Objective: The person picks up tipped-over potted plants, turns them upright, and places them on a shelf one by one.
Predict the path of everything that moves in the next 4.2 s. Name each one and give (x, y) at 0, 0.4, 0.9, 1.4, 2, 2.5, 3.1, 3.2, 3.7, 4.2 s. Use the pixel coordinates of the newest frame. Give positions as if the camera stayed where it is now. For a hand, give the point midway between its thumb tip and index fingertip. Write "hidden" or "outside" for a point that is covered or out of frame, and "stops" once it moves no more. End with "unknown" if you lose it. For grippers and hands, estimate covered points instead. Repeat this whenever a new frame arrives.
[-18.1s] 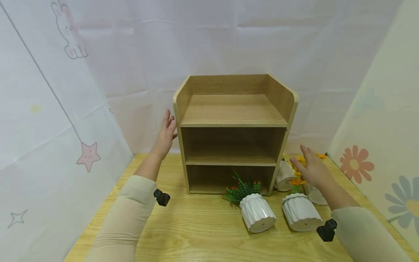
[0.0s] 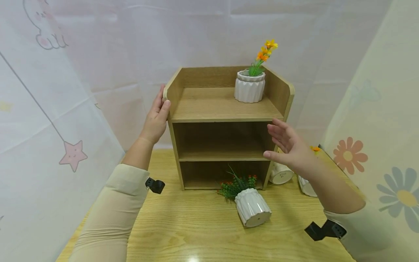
right hand: (274, 136) (271, 156) (270, 180) (266, 197) (262, 203) (262, 204) (264, 205) (264, 206) (267, 210) (266, 211)

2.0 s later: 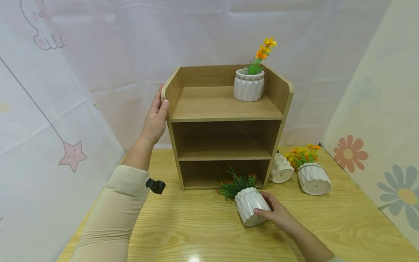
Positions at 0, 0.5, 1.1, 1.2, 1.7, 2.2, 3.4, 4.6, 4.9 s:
right hand: (262, 202) (262, 203) (264, 204) (264, 206) (267, 209) stops

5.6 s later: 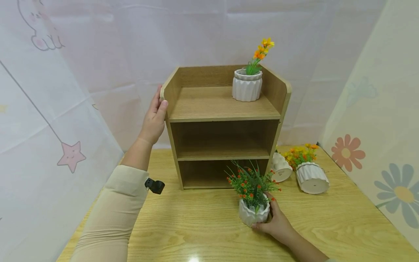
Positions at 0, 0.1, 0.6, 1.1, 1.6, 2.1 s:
white ribbed pot with green foliage and small red-orange flowers: (254, 205) (254, 205) (254, 199) (257, 185) (257, 163) (257, 139)
right hand: (263, 209) (263, 209) (264, 206) (268, 194) (268, 174) (268, 145)

